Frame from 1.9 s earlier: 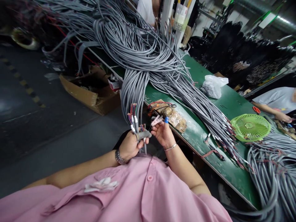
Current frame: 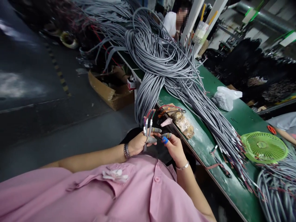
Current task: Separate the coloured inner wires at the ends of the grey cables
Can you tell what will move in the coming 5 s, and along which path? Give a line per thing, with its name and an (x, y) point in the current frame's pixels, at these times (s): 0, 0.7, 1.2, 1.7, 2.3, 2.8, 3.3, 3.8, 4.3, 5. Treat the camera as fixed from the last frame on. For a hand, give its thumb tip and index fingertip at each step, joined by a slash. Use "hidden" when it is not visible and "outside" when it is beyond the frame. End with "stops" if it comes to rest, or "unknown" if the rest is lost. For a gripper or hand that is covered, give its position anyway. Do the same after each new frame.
bunch of grey cables with coloured wire ends: (148, 128) (143, 131) (137, 125) (141, 128) (147, 134) (141, 129) (144, 131) (142, 130) (145, 132) (147, 136)
left hand: (157, 141)/(161, 132) (150, 147)/(155, 140) (147, 129)/(151, 131) (153, 133)/(152, 139) (156, 141)/(153, 146) (152, 134)/(150, 138) (155, 139)/(151, 144) (154, 137)/(151, 144) (155, 140)/(153, 146) (156, 144)/(152, 150)
right hand: (163, 139)/(161, 138) (155, 136)/(153, 137) (148, 140)/(149, 140) (157, 134)/(156, 133) (157, 134)/(157, 135) (158, 135)/(158, 136) (154, 134)/(154, 134) (155, 135)/(155, 135) (155, 136)/(156, 137) (153, 138)/(155, 138)

